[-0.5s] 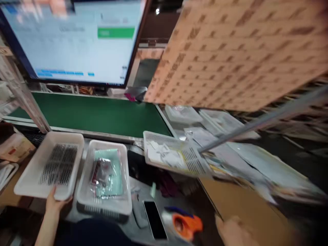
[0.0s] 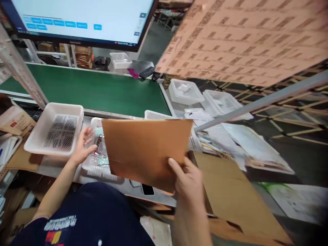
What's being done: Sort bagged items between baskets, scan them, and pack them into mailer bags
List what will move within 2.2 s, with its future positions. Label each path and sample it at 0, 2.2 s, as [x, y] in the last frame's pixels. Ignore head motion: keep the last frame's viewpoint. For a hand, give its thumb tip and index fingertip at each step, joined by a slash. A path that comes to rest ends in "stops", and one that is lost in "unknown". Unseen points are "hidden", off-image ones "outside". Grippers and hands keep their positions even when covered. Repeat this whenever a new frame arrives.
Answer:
brown cardboard box: [146, 152] [110, 180]
left hand: [88, 143]/[81, 130] [91, 158]/[99, 155]
right hand: [179, 163]/[181, 160] [131, 178]/[119, 169]

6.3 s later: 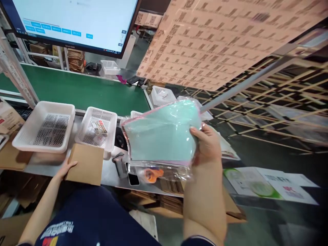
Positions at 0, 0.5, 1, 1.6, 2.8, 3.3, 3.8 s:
brown cardboard box: [86, 164] [87, 171] [87, 171] [87, 171] [87, 171] hidden hidden
mint green sheets in clear plastic bag: hidden [143, 140] [97, 163] [103, 157] [98, 150] [97, 163] [96, 159]
left hand: [79, 159]/[76, 157] [107, 149]/[104, 142] [84, 146]/[80, 150] [83, 133]/[80, 137] [74, 140]/[71, 144] [68, 150]/[57, 133] [82, 144]/[84, 137]

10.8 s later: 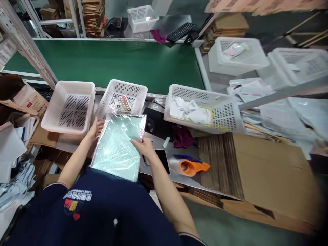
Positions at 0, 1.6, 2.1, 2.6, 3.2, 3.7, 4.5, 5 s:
mint green sheets in clear plastic bag: [119, 146] [121, 154] [118, 149] [117, 146] [119, 147] [125, 143] [130, 126] [112, 121]
right hand: [128, 140]/[133, 142] [130, 151]/[131, 144] [131, 144]/[133, 140] [132, 147]/[131, 141] [134, 152]/[139, 139] [138, 132]/[138, 127] [168, 128]/[168, 132] [137, 125]/[141, 118]

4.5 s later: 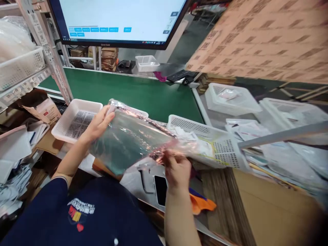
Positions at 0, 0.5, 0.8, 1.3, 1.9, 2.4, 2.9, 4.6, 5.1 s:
mint green sheets in clear plastic bag: [131, 140] [116, 134] [118, 130] [140, 152] [139, 124] [149, 120] [165, 107] [151, 105] [166, 92]
left hand: [114, 113]/[112, 112] [129, 108]/[118, 111] [139, 111]/[128, 108] [105, 129]/[99, 127] [109, 97]/[106, 100] [112, 73]/[108, 78] [114, 46]/[111, 52] [119, 57]/[113, 64] [126, 44]/[119, 51]
right hand: [162, 146]/[164, 151] [137, 142]/[142, 137] [143, 145]/[148, 133] [146, 132]/[145, 133] [179, 119]/[176, 125] [201, 100]/[203, 104] unknown

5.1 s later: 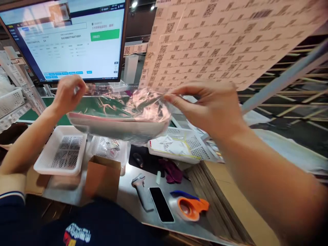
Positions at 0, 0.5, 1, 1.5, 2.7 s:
mint green sheets in clear plastic bag: [121, 118] [121, 121] [117, 114] [115, 118] [116, 131]
left hand: [87, 88]/[84, 92] [79, 84]/[77, 88] [83, 89]/[81, 92] [67, 112]/[54, 79] [81, 117]/[83, 112]
right hand: [159, 101]/[161, 106] [164, 89]/[176, 93] [150, 96]/[156, 104] [155, 72]/[166, 87] [154, 141]/[156, 121]

